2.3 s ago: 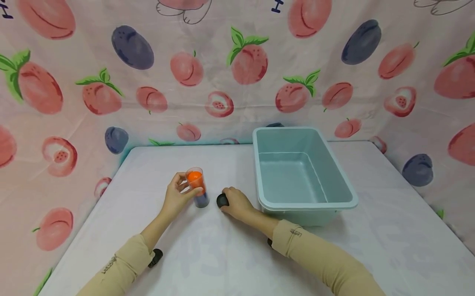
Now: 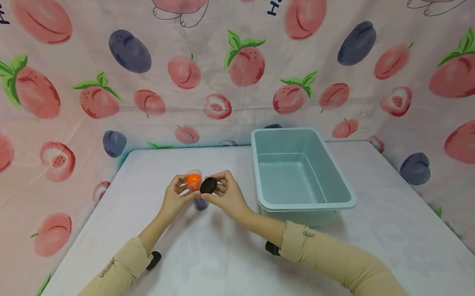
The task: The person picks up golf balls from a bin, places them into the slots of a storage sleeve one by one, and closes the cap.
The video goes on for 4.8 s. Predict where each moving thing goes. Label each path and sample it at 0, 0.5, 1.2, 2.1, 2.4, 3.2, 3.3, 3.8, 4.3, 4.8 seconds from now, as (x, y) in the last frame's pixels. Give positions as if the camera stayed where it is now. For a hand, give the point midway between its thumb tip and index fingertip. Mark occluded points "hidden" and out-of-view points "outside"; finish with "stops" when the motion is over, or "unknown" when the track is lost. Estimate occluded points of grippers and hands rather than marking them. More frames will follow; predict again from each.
round black cap: (209, 186) (210, 181) (200, 163) (195, 161) (193, 164) (192, 171) (191, 172) stops
right hand: (209, 187) (210, 182) (199, 163) (194, 166) (193, 169) (190, 176) (190, 177) (191, 179) stops

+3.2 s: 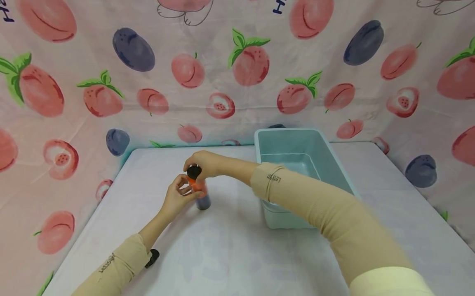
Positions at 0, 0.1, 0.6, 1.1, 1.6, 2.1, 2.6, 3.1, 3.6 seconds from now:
left hand: (200, 187) (200, 187) (200, 187) (201, 187) (201, 188) (201, 187) (195, 182) (190, 186) (189, 189)
right hand: (193, 176) (193, 177) (194, 179) (198, 182) (196, 181) (196, 181) (200, 181) (209, 183) (210, 182)

